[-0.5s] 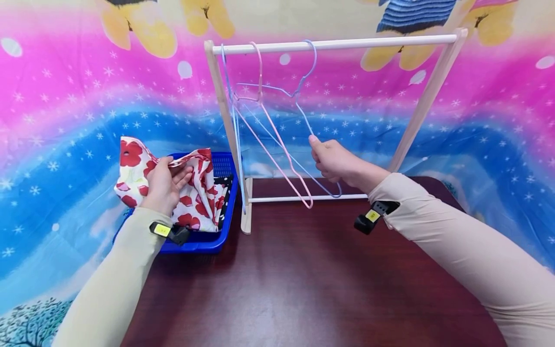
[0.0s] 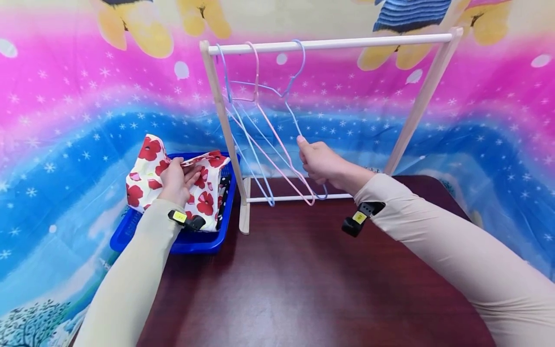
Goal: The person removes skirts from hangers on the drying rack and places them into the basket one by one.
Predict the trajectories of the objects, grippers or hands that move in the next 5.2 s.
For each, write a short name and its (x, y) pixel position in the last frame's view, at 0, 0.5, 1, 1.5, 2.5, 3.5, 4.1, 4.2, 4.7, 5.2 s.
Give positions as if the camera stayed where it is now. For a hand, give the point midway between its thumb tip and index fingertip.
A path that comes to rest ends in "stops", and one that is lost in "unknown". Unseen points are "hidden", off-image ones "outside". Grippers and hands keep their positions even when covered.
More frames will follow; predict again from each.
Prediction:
white skirt with red flowers: (173, 180) (178, 183) (182, 190) (183, 190) (187, 198) (188, 199) (197, 202) stops
light blue wire hanger: (283, 127) (281, 127) (280, 128) (278, 128) (270, 130) (266, 131) (266, 132) (266, 133) (270, 134) (271, 134)
left hand: (183, 159) (187, 163) (189, 166) (199, 187) (206, 200) (207, 201) (204, 199) (203, 199) (201, 195) (200, 195)
right hand: (305, 150) (304, 150) (302, 151) (299, 153) (286, 152) (279, 152) (276, 154) stops

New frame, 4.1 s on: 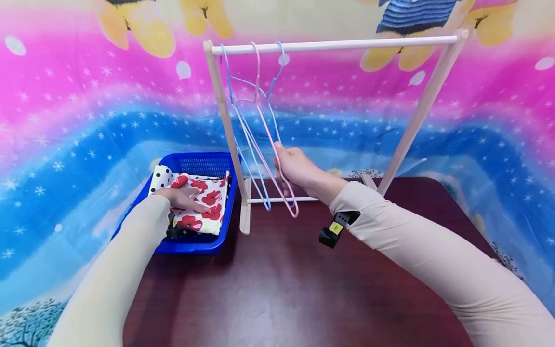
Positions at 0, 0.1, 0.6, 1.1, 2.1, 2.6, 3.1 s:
white skirt with red flowers: (198, 202) (197, 203) (196, 201) (194, 202) (191, 201) (184, 197) (184, 197)
left hand: (205, 200) (204, 199) (202, 195) (201, 195) (214, 191) (227, 196) (235, 198)

